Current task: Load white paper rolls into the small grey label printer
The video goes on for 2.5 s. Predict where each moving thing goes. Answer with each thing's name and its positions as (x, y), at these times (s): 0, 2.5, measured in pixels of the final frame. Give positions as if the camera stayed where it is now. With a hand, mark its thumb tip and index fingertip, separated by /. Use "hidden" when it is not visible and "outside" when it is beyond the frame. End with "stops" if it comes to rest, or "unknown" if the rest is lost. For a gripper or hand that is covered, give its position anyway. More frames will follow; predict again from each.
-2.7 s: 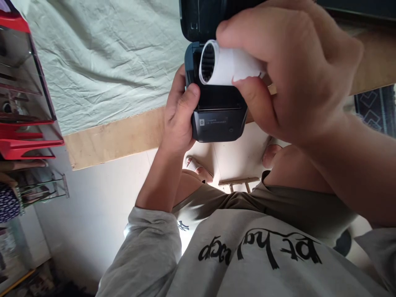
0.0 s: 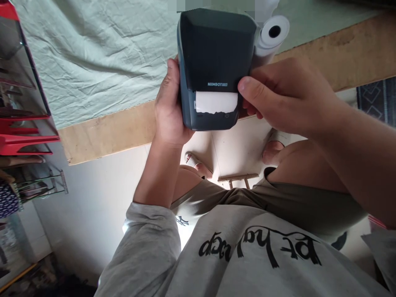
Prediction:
small grey label printer: (215, 71) (224, 66)
left hand: (171, 62)/(203, 54) (187, 63)/(212, 32)

